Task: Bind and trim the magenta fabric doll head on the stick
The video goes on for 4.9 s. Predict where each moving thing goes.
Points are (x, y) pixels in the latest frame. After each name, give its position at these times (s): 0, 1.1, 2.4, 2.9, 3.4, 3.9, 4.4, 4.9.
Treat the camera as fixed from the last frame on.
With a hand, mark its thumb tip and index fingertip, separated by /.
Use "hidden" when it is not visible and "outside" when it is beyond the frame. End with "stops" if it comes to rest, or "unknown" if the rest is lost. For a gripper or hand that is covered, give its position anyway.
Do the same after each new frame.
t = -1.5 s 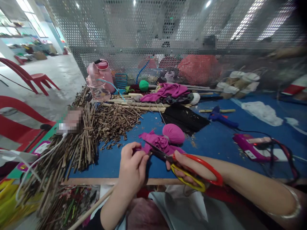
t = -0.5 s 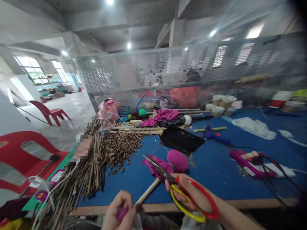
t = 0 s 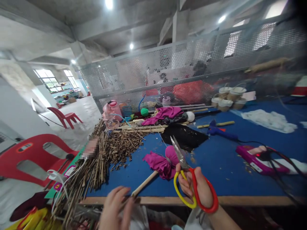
magenta fabric doll head tied on a stick: (166, 162) (159, 153) (157, 155) (155, 155) (152, 156) (152, 156) (153, 152) (153, 152)
scissors with red and yellow handles: (187, 171) (194, 170) (182, 165) (177, 166) (171, 171) (170, 171) (160, 172) (164, 171)
left hand: (136, 196)/(135, 184) (146, 171)/(148, 172) (141, 164)/(143, 170) (135, 168)/(137, 175) (136, 168)/(135, 177) (141, 175)/(143, 181) (151, 167)/(143, 154) (152, 168)/(144, 156)
right hand: (196, 166)/(177, 172) (188, 170)/(185, 171) (183, 158)/(173, 166) (179, 159)/(169, 166) (173, 164)/(164, 174) (164, 171)/(161, 171) (148, 177)/(147, 170) (152, 177)/(157, 184)

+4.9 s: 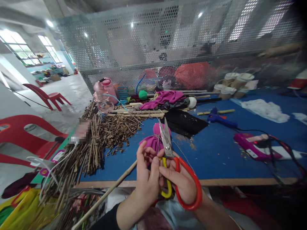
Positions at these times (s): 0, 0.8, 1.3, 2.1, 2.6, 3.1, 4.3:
magenta fabric doll head tied on a stick: (156, 138) (158, 139) (159, 137) (157, 138) (165, 147) (164, 145) (164, 144)
scissors with red and yellow handles: (171, 160) (172, 166) (173, 169) (190, 173) (210, 171) (201, 183) (182, 164)
left hand: (155, 156)/(146, 143) (143, 148)/(148, 145) (143, 138)/(141, 143) (145, 140)/(136, 132) (149, 174)/(158, 162) (148, 148)/(149, 145) (153, 160)/(160, 159)

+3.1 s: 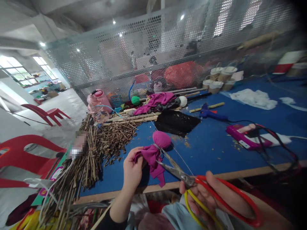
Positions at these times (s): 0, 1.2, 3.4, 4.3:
scissors with red and yellow handles: (193, 183) (173, 165) (164, 163) (190, 157)
left hand: (142, 154)/(143, 150) (147, 165)/(153, 163) (157, 179)/(162, 178) unknown
right hand: (205, 170)/(183, 192) (171, 154)/(172, 177) (155, 153)/(161, 172) (191, 155)/(181, 155)

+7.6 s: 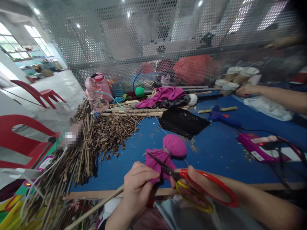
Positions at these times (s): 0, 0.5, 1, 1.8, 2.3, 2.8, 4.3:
magenta fabric doll head tied on a stick: (167, 153) (169, 154) (168, 154) (159, 152) (156, 152) (151, 136) (152, 137)
scissors with red and yellow handles: hidden hidden (175, 177) (172, 173) (177, 168) (183, 128) (172, 128)
larger magenta fabric scrap: hidden hidden hidden (147, 172) (123, 201) hidden hidden
left hand: (154, 177)/(160, 178) (155, 182)/(164, 186) (155, 183)/(163, 189) (149, 172)/(152, 172) (116, 192)/(125, 186) (134, 178)/(133, 163) (139, 146)/(146, 141)

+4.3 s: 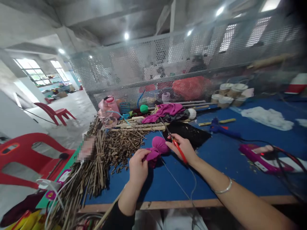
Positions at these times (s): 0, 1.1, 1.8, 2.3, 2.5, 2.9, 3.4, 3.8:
magenta fabric doll head tied on a stick: (157, 149) (197, 172) (185, 164) (181, 161) (176, 156) (171, 153) (162, 157) (162, 151)
scissors with red and yellow handles: (174, 141) (239, 174) (216, 167) (208, 167) (198, 158) (188, 152) (183, 164) (179, 174)
left hand: (146, 157)/(152, 153) (162, 151)/(165, 153) (158, 145)/(161, 146) (158, 141)/(160, 143) (157, 135)/(158, 136) (165, 145)/(164, 148) (154, 148)/(151, 151) (154, 148)/(152, 148)
right hand: (167, 143)/(168, 139) (219, 175)/(218, 168) (201, 169)/(203, 163) (198, 165)/(198, 162) (191, 155)/(191, 160) (179, 155)/(182, 148) unknown

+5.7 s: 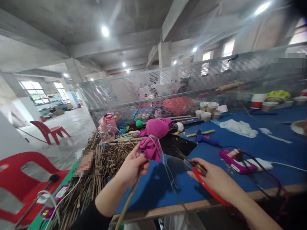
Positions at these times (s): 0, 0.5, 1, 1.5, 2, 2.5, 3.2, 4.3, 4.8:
magenta fabric doll head tied on a stick: (154, 137) (146, 152) (148, 157) (149, 159) (148, 161) (143, 160) (146, 162) (146, 161) (137, 159)
scissors with red and yellow handles: (198, 168) (188, 164) stops
left hand: (152, 156)/(149, 144) (144, 168)/(143, 166) (144, 173)/(145, 175) (145, 174)/(146, 174) (145, 175)/(143, 169) (141, 172)/(142, 174) (143, 172)/(144, 173) (145, 178)/(138, 169) (137, 174)/(132, 166)
right hand: (187, 171)/(189, 165) (163, 156)/(162, 158) (153, 161)/(155, 166) (157, 160)/(152, 156) (154, 159)/(152, 160) (160, 168)/(159, 166) (152, 163)/(147, 161) (153, 171)/(157, 160) unknown

